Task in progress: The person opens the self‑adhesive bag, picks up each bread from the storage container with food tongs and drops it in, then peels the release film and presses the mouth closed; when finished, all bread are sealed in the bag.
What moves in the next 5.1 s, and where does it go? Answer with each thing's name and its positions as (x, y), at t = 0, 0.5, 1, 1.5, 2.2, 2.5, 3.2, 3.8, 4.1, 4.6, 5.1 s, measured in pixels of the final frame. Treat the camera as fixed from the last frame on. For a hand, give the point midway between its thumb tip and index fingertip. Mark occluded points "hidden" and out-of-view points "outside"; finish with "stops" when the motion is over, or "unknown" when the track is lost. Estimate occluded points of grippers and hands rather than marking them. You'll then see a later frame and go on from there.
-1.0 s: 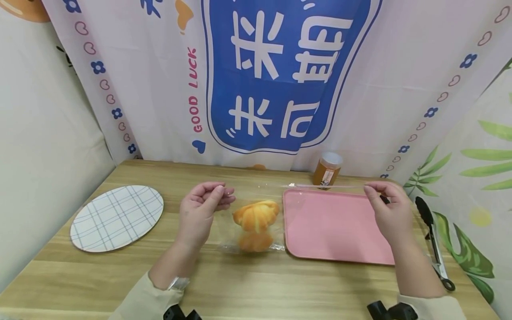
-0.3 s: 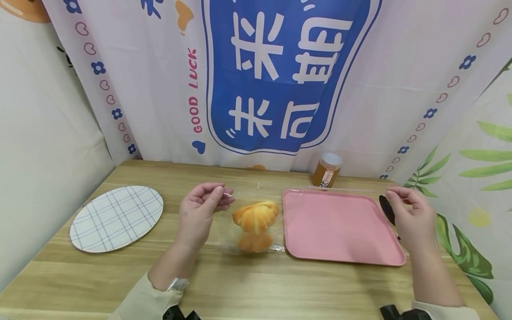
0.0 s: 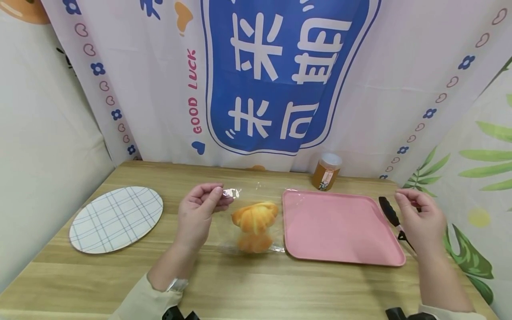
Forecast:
thin clear release film strip: (352, 191) (362, 220) (334, 263) (331, 275) (326, 275) stops
left hand: (216, 188) (217, 187) (216, 187) (218, 187) (218, 187) (217, 187) (218, 197) (216, 195) (217, 194) (217, 199) (224, 200)
right hand: (387, 193) (390, 216) (361, 262) (362, 276) (315, 224) (289, 206) (291, 198) (289, 197) (294, 198) (299, 201) (294, 204)

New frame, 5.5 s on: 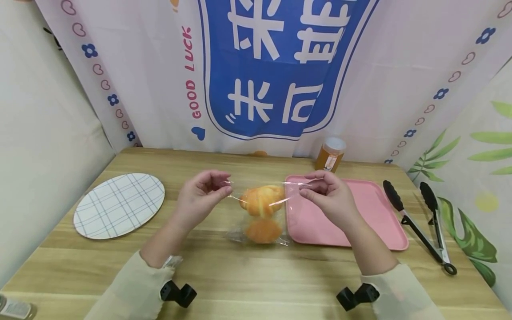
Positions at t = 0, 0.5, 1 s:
left hand: (224, 183) (239, 192) (244, 195)
right hand: (296, 186) (292, 185) (250, 199)

